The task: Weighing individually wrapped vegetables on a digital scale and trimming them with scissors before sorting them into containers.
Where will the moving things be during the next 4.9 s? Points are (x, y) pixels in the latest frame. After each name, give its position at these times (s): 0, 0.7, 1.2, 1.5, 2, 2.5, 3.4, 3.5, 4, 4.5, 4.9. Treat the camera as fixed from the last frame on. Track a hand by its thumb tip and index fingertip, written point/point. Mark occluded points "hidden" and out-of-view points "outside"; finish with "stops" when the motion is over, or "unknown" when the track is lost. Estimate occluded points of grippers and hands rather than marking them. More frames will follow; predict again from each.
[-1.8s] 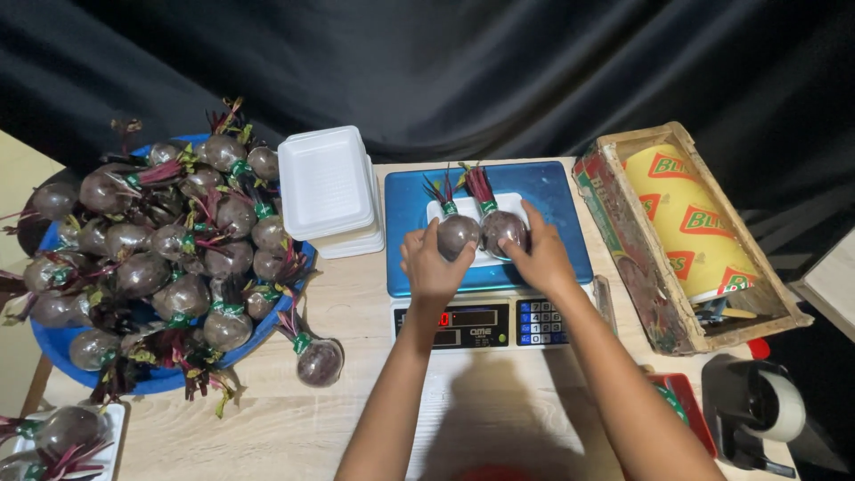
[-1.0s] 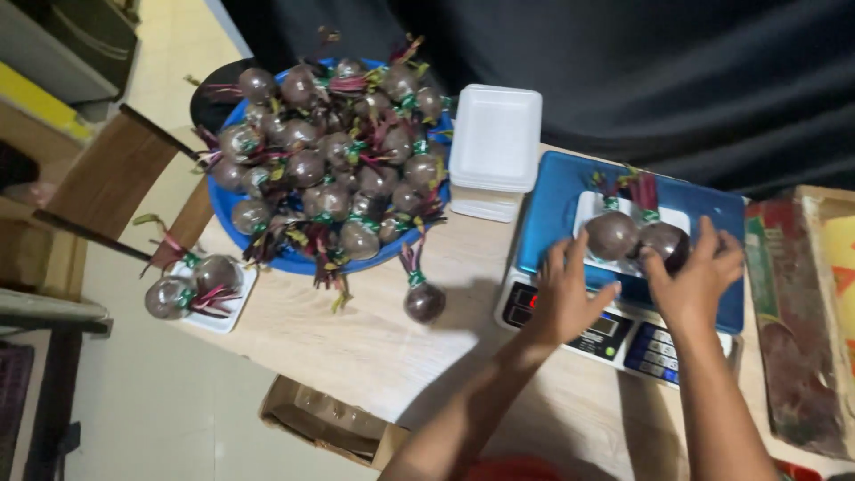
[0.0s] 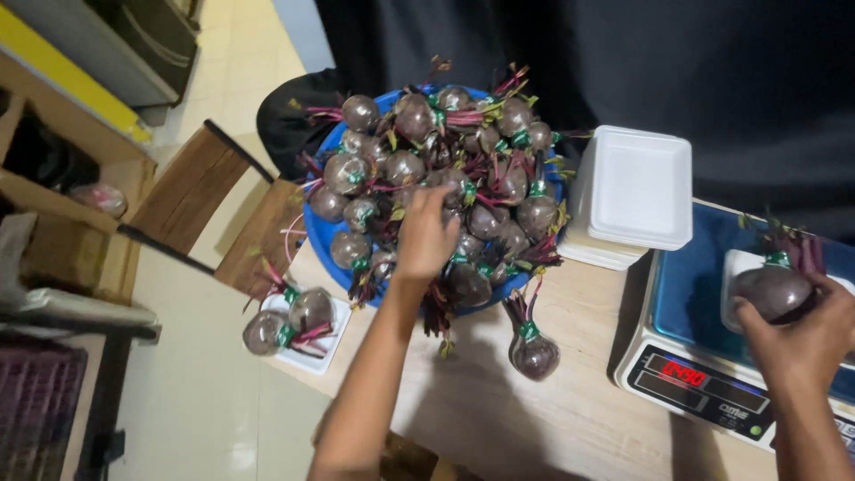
round wrapped beet with thin stems: (772, 293) (583, 341) (578, 326) (581, 326) (591, 333) stops
small wrapped beet with dark stems: (450, 187) (437, 160) (509, 339) (502, 352) (491, 360) stops
wrapped beet with leafy stems: (509, 183) (509, 183) (509, 183) (509, 183) (511, 176) (513, 193) (467, 338) (452, 356) stops
dark red wrapped beet: (405, 168) (405, 168) (405, 168) (405, 168) (405, 168) (405, 168) (405, 168) (405, 168) (429, 160) (566, 276) (671, 330)
left hand: (453, 219)/(452, 186) (456, 157)/(435, 149) (533, 353)/(510, 334) (512, 365)/(495, 345) (547, 200)/(508, 162) (535, 203)/(517, 165) (476, 331)/(494, 315) (455, 262)/(470, 245) (432, 139)/(438, 130) (556, 248)/(565, 232) (622, 223)/(617, 202)
right hand: (746, 304)/(816, 275) (567, 362)/(606, 330) (569, 343)/(601, 312) (573, 346)/(608, 309) (597, 367)/(626, 329) (592, 357)/(612, 319) (591, 367)/(603, 331) (587, 367)/(596, 331) (627, 382)/(626, 353) (633, 331)/(597, 284) (693, 348)/(688, 300)

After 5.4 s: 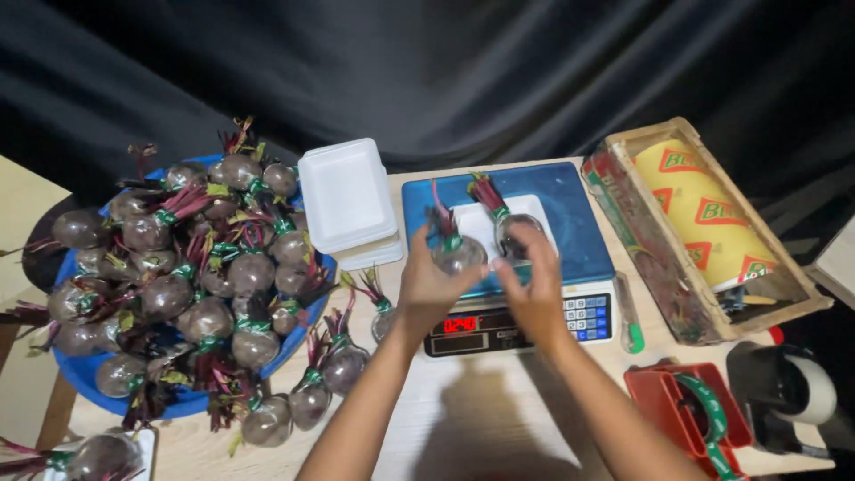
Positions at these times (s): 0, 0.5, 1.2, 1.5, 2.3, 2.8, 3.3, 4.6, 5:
dark red wrapped beet: (460, 258) (477, 239) stops
left hand: (508, 269)/(444, 223) (501, 235)/(460, 233) (454, 261)/(429, 250) (300, 396)/(301, 446) (400, 399)/(399, 452) (443, 421)/(445, 474) (510, 337)/(510, 324) (467, 394)/(461, 396) (408, 413)/(410, 417)
right hand: (496, 260)/(509, 229) (508, 255)/(532, 216) (568, 273)/(615, 231) (701, 323)/(732, 294) (710, 327)/(708, 305) (697, 324)/(685, 311) (681, 332)/(668, 324) (649, 342)/(634, 335) (573, 361)/(561, 354)

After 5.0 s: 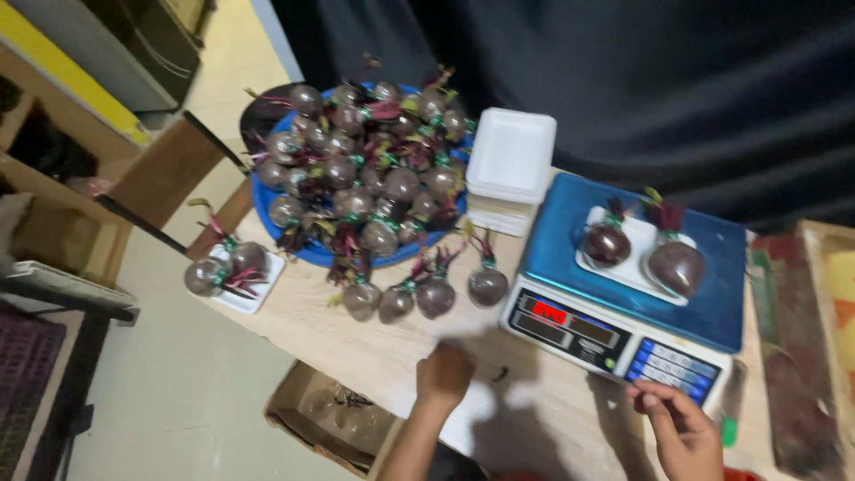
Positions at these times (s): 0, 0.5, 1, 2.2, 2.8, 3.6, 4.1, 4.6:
wrapped beet with thick pink stems: (349, 119) (349, 119) (358, 121) (307, 299) hidden hidden hidden hidden
round wrapped beet with red stems: (379, 238) (379, 238) (379, 238) (379, 238) (370, 190) (399, 273) stops
wrapped beet with long purple stems: (338, 172) (338, 172) (338, 172) (338, 172) (339, 172) (339, 172) (369, 183) (440, 253)
left hand: (462, 360)/(459, 366) (373, 207)/(375, 192) (361, 121)/(361, 114) (335, 244)/(324, 229) (366, 194)/(357, 161) (370, 194)/(368, 166) (387, 180)/(366, 168) (410, 172)/(408, 189)
right hand: (649, 395)/(639, 385) (544, 350)/(538, 341) (546, 358)/(542, 349) (459, 325)/(450, 319) (483, 326)/(475, 322) (434, 322)/(426, 311) (451, 289)/(445, 276) (449, 254)/(455, 238)

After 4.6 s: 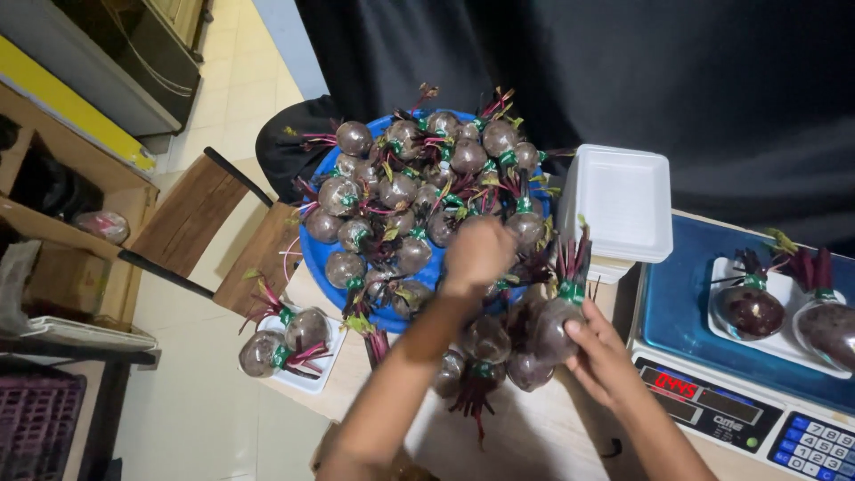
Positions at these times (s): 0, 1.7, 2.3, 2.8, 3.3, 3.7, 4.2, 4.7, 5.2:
large oval wrapped beet: (830, 331) (830, 331) (830, 331) (830, 331) (830, 331) (830, 331) (830, 331) outside (852, 332)
wrapped beet with long purple stems: (557, 327) (589, 421) (599, 429) stops
wrapped beet with blackish stems: (484, 244) (550, 453) stops
large wrapped beet with leafy sprigs: (403, 138) (403, 138) (403, 138) (393, 138) (406, 153) (466, 166) (638, 323) (771, 343) (725, 328)
left hand: (507, 228)/(500, 244) (561, 477)/(530, 439) (458, 180)/(445, 158) (401, 157)/(398, 123) (427, 178)/(400, 148) (448, 141)/(461, 145) (597, 290)/(648, 309) (745, 352)/(742, 321) (729, 350)/(679, 302)
right hand: (567, 326)/(560, 298) (567, 440)/(595, 398) (594, 456)/(620, 391) (632, 417)/(621, 414) (613, 400)/(599, 424) (624, 435)/(618, 396) (695, 454)/(679, 424) (851, 359)/outside (734, 329)/(772, 282)

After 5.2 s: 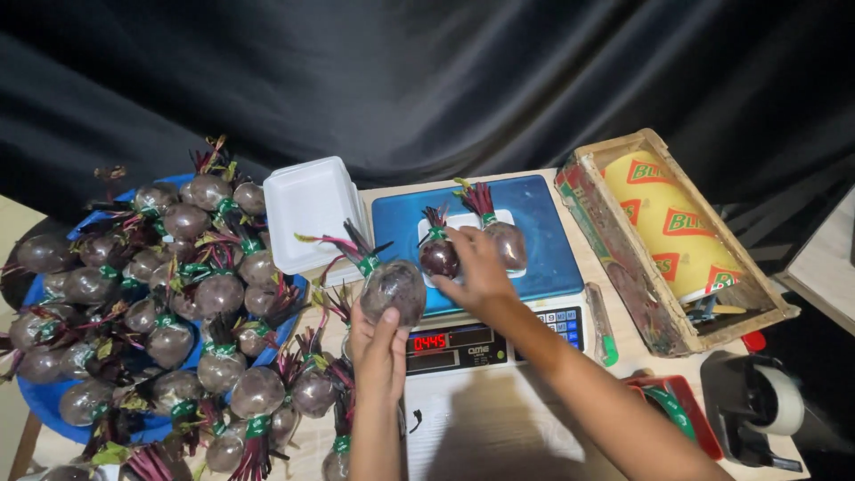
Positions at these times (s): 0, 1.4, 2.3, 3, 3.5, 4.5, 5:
dark red wrapped beet: (440, 259) (563, 281) (541, 296) (445, 422) (441, 419) hidden hidden
large wrapped beet with leafy sprigs: (393, 293) (445, 250) (437, 259) (437, 259) (437, 259) (453, 344) (463, 394)
green and clear utility knife: (601, 325) (601, 325) (601, 325) (601, 325) (601, 325) (637, 316) (596, 354)
left hand: (396, 311)/(373, 282) (469, 258)/(425, 237) (336, 289)/(328, 263) (415, 378)/(406, 401) (432, 290)/(400, 266) (413, 347)/(441, 317) (424, 377)/(468, 361)
right hand: (435, 280)/(445, 229) (547, 299)/(582, 253) (535, 310)/(572, 257) (442, 446)/(438, 403) (444, 443)/(438, 379) (637, 323)/(630, 315) (629, 373)/(598, 358)

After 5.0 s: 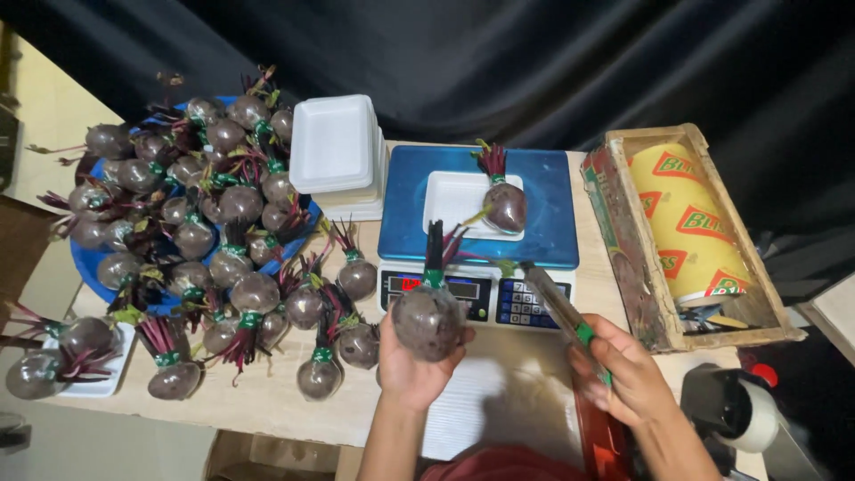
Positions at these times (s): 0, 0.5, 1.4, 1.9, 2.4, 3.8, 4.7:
large wrapped beet with leafy sprigs: (427, 322) (432, 320) (427, 292) (430, 291) (438, 281) (397, 291) (447, 318)
green and clear utility knife: (568, 321) (534, 346) (470, 358) (492, 364) (490, 360) (488, 399) hidden
left hand: (398, 303)/(442, 298) (418, 325)/(425, 284) (466, 309)/(442, 292) (468, 300)/(443, 292) (473, 293)/(450, 282) (373, 281)/(383, 274) (434, 315)/(440, 283)
right hand: (595, 344)/(571, 327) (540, 371)/(541, 301) (495, 304)/(483, 259) (514, 297)/(490, 264) (506, 291)/(486, 259) (467, 360)/(460, 345) (488, 332)/(474, 279)

